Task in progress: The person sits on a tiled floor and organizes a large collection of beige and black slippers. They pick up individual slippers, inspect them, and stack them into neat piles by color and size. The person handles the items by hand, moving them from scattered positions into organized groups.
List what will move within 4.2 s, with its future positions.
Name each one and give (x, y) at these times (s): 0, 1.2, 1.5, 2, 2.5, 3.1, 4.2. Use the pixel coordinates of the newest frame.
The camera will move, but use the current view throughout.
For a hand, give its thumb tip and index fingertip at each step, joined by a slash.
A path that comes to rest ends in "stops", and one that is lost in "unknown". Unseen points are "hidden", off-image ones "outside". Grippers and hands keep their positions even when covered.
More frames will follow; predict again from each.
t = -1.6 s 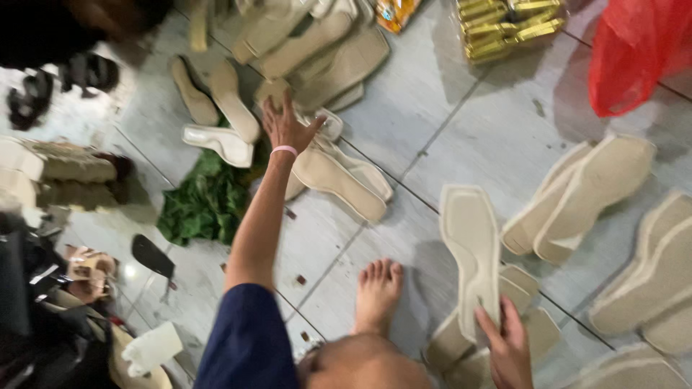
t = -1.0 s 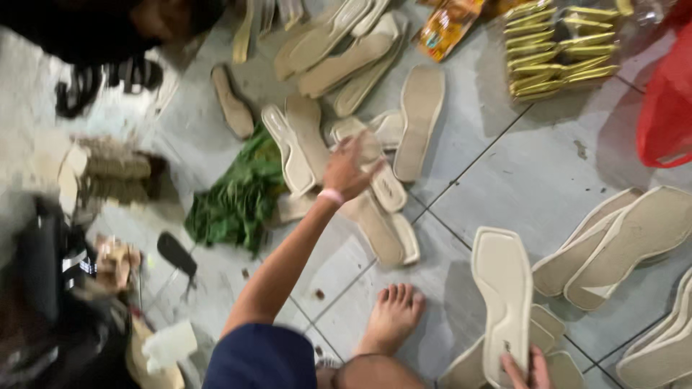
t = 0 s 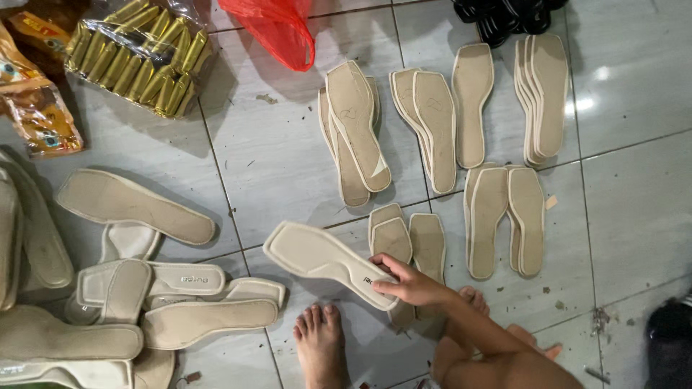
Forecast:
beige slipper insole: (329, 264) (319, 268) (327, 283) (326, 247) (363, 250) (406, 232) (476, 100)
black slipper insole: hidden (399, 173) (306, 124) (275, 112) stops
beige slipper insole: (209, 321) (209, 321) (209, 321) (209, 321) (209, 321) (209, 321) (269, 272)
left hand: (330, 322)/(325, 308) (309, 290)/(307, 249) (313, 288)/(314, 252) (315, 266)/(315, 225) (369, 279)/(374, 276) (288, 276)/(291, 263) (288, 278)/(260, 242)
right hand: (374, 286)/(367, 267) (421, 198)/(409, 182) (342, 155)/(336, 139) (368, 281)/(359, 253) (413, 270)/(418, 243) (428, 272)/(418, 257) (422, 229)/(421, 214)

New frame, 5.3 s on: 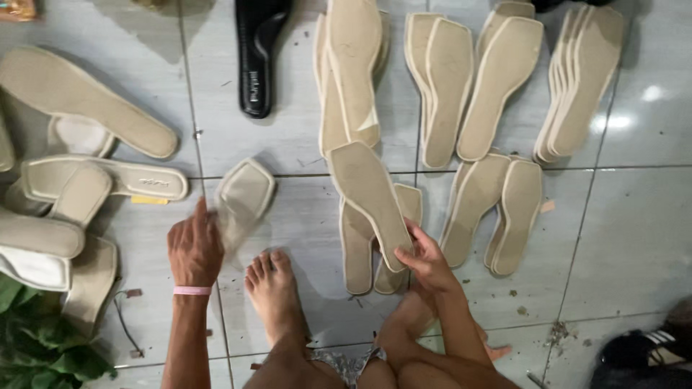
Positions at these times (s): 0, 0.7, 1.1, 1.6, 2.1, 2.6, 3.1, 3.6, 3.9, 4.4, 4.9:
black slipper insole: (259, 49) (259, 49) (259, 49) (259, 49) (244, 39) (251, 52) stops
beige slipper insole: (370, 203) (443, 106) stops
beige slipper insole: (240, 205) (258, 195) (317, 200) (478, 137) (489, 102) stops
beige slipper insole: (86, 100) (86, 100) (86, 100) (86, 100) (86, 100) (86, 100) (86, 100) (256, 188) (396, 216) (516, 256) (569, 241)
beige slipper insole: (79, 135) (79, 135) (79, 135) (79, 135) (79, 135) (79, 135) (164, 182) (250, 230) (273, 194) stops
beige slipper insole: (114, 178) (114, 178) (114, 178) (114, 178) (114, 178) (114, 178) (168, 295) (228, 310) (242, 286) (246, 282) (254, 283)
beige slipper insole: (79, 194) (79, 194) (79, 194) (79, 194) (79, 194) (79, 194) (79, 286) (146, 266) stops
left hand: (228, 229)/(205, 200) (254, 228)/(242, 204) (310, 220)/(306, 203) (263, 150)/(228, 128) (243, 102)/(228, 73) (228, 95)/(163, 56) (171, 195)/(94, 193) (265, 259)/(201, 216) (256, 256)/(199, 226) (254, 249)/(200, 213) (260, 250)/(217, 220)
right hand: (398, 250)/(399, 219) (461, 166)/(469, 144) (355, 257)/(352, 232) (479, 177)/(475, 166) (449, 197)/(456, 180) (412, 207)/(415, 190) (337, 249)/(335, 230) (296, 215)/(286, 173) (394, 252)/(393, 219) (494, 271)/(491, 260) (528, 264)/(570, 251)

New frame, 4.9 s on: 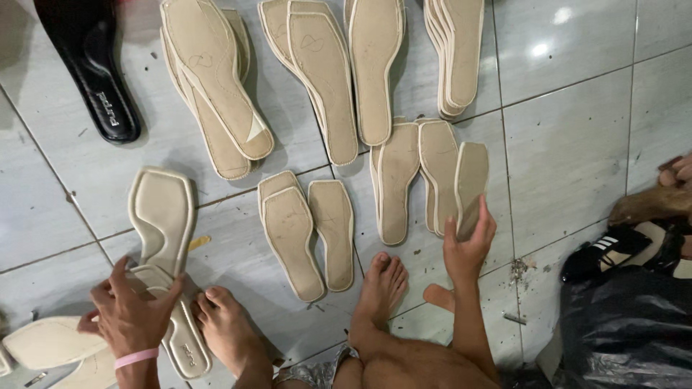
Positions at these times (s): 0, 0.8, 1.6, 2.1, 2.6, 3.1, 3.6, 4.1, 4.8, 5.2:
beige slipper insole: (469, 189) (463, 190) (454, 189) stops
beige slipper insole: (162, 225) (162, 225) (235, 327) (211, 331) (254, 310) (257, 249) (178, 264) (152, 267) (153, 240) (327, 244)
beige slipper insole: (175, 322) (176, 325) (215, 217) (420, 185) (405, 185) stops
beige slipper insole: (54, 340) (54, 340) (149, 370) (143, 352) (191, 323) (287, 250) (375, 184) (355, 212) (299, 254) (292, 243)
stack of beige insoles: (440, 176) (452, 191) stops
left hand: (184, 284)/(125, 268) (178, 280)/(132, 268) (179, 275)/(229, 247) (107, 262)/(169, 240) (166, 224)/(235, 206) (255, 249)/(214, 207) (186, 259)/(170, 232) (99, 284)/(145, 229) (122, 272)/(112, 263) (317, 285)/(302, 270)
right hand: (449, 219)/(482, 196) (444, 208)/(465, 193) (260, 245)/(246, 228) (414, 220)/(422, 206) (356, 239)/(360, 209) (292, 274)/(279, 267) (354, 227)/(386, 190) (351, 241)/(358, 234) (306, 281)/(313, 252) (323, 256)/(307, 236)

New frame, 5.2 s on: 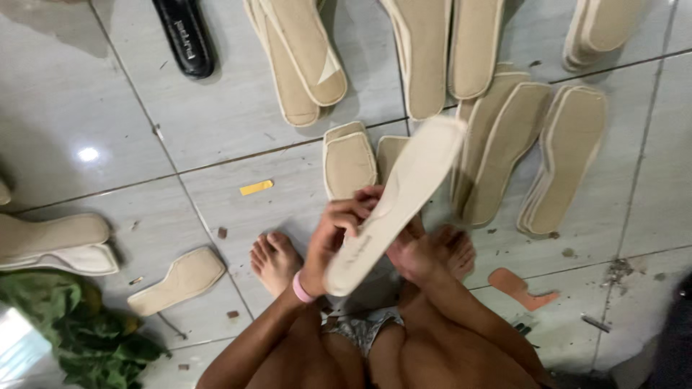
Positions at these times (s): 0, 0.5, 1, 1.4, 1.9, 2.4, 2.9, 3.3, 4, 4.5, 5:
beige slipper insole: (395, 205) (501, 146) hidden hidden hidden hidden hidden (487, 151) stops
beige slipper insole: (176, 282) (176, 282) (176, 282) (175, 272) (348, 177) (338, 179) (358, 171) (350, 180) (380, 172) (318, 237) (334, 342)
beige slipper insole: (49, 232) (49, 232) (49, 232) (49, 232) (27, 255) (150, 212) (181, 193) (181, 193) (181, 193) (162, 144) (170, 125)
beige slipper insole: (63, 260) (63, 260) (63, 260) (63, 260) (63, 260) (192, 224) (249, 263) (177, 214) (133, 215) (129, 205) (129, 205)
left hand: (375, 246)/(361, 227) (352, 226)/(359, 208) (237, 255)/(194, 226) (189, 281)/(153, 269) (25, 228)/outside (170, 220)/(101, 229) (222, 273)/(204, 268) (182, 231)/(152, 218) (174, 218)/(101, 246) (219, 166)/(143, 150) (234, 161)/(142, 142)
right hand: (385, 214)/(370, 189) (463, 186)/(516, 167) (464, 199)/(511, 180) (358, 211)/(379, 165) (340, 210)/(332, 182) (331, 212)/(323, 203) (348, 207)/(342, 195) (344, 208)/(338, 195) (379, 193)/(381, 171) (377, 285)/(372, 259) (443, 331)/(431, 307)

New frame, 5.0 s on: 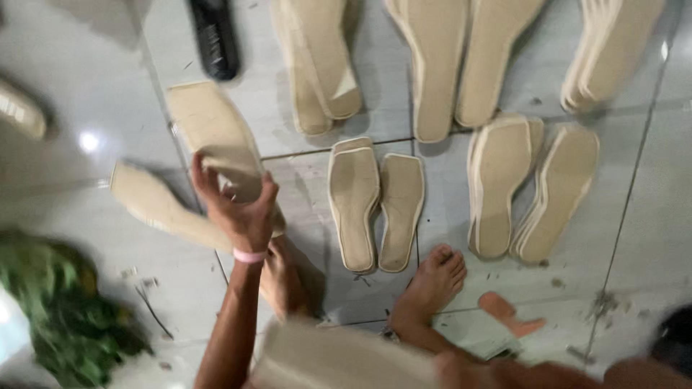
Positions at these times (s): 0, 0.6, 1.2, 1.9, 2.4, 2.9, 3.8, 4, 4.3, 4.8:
beige slipper insole: (346, 357) (401, 216) (395, 213) stops
beige slipper insole: (222, 146) (244, 81) (337, 34) (393, 42) (409, 26) (413, 33) (434, 60) (412, 49) (396, 42) (396, 42)
beige slipper insole: (168, 211) (168, 211) (168, 211) (168, 211) (168, 211) (168, 211) (168, 211) (168, 211) (168, 211) (186, 186)
stack of beige insoles: (317, 59) (317, 59) (299, 30) (299, 36) (290, 46) (280, 68) (299, 62) (301, 61) (292, 53) (292, 53)
left hand: (265, 182)/(192, 159) (298, 129)/(221, 94) (344, 58)/(274, 17) (299, 64)/(249, 27) (307, 87)/(228, 41) (303, 98)/(297, 70) (322, 87)/(258, 44) (331, 121)/(268, 49) (311, 146)/(251, 111) (246, 222)/(179, 221)
right hand: (452, 351)/(442, 325) (412, 251)/(437, 221) (407, 234)/(430, 209) (372, 131)/(426, 87) (392, 112)/(439, 58) (402, 82)/(451, 32) (412, 54)/(447, 29) (376, 78)/(438, 20) (389, 98)/(436, 47) (311, 209)/(316, 179)

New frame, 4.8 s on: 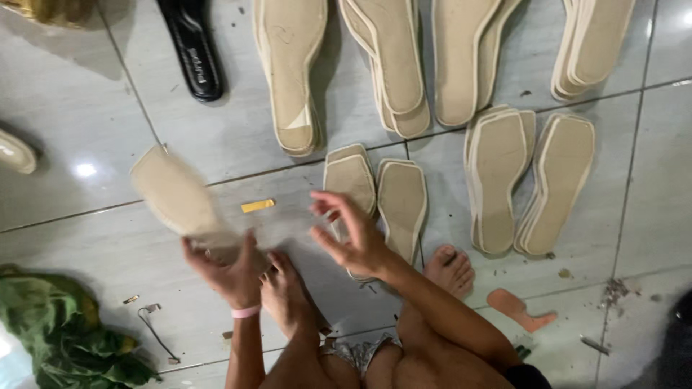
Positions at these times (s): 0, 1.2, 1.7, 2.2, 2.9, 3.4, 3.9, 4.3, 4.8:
beige slipper insole: hidden hidden outside outside outside outside outside (183, 243) (489, 162)
cream slipper insole: hidden hidden outside outside (45, 113) (63, 103) (46, 103) (88, 119) (88, 119)
cream slipper insole: hidden hidden outside (37, 189) (106, 233) stops
cream slipper insole: (13, 151) (13, 151) (13, 151) (88, 180) hidden hidden (194, 187) stops
beige slipper insole: outside outside outside outside (118, 237) (118, 237) (118, 237) (118, 237) (183, 204)
beige slipper insole: hidden hidden outside outside (83, 248) stops
left hand: (251, 237)/(184, 240) (146, 195)/(106, 193) outside (31, 155)/outside outside outside outside (117, 248)/(111, 238) (235, 233)/(173, 197)

